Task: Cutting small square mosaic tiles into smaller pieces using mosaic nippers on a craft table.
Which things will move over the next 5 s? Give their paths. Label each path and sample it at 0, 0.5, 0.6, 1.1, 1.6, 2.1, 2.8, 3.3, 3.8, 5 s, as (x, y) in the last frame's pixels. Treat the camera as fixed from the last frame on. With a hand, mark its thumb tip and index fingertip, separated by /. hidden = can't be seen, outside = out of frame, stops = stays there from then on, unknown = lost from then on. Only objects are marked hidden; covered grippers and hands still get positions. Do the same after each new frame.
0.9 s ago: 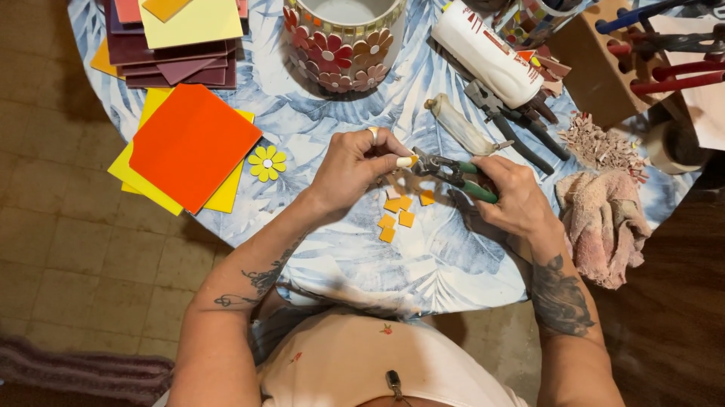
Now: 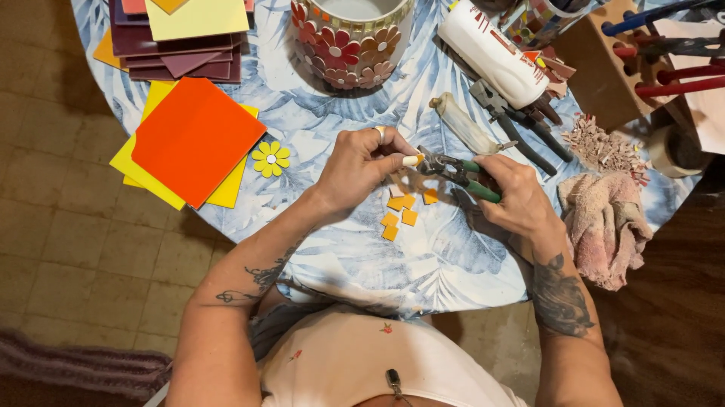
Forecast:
green-handled mosaic nippers: (454, 171) (454, 171) (454, 171) (455, 173) (459, 168) (470, 159) (475, 157) (478, 156) (471, 163) (454, 169)
small trimmed orange tile piece: (420, 158) (419, 159) (419, 159) (420, 161) (361, 131) (326, 131) stops
small square orange tile: (431, 197) (431, 197) (431, 197) (431, 197) (431, 197) (431, 197) (431, 197) (421, 171) (411, 142) (419, 152)
left hand: (408, 161)/(415, 157) (407, 162)/(413, 157) (407, 161)/(413, 158) (407, 162)/(414, 157) (351, 138)/(360, 137) (314, 120)/(321, 121) (430, 205)/(427, 185) (431, 198)/(441, 191) (405, 145)/(410, 133) (412, 149)/(415, 140)
right hand: (474, 190)/(471, 165) (473, 189)/(472, 165) (472, 189)/(471, 163) (471, 187)/(473, 168) (472, 180)/(477, 168) (487, 178)/(485, 152) (484, 169)/(496, 153) (491, 167)/(497, 153) (489, 182)/(488, 157) (471, 185)/(477, 160)

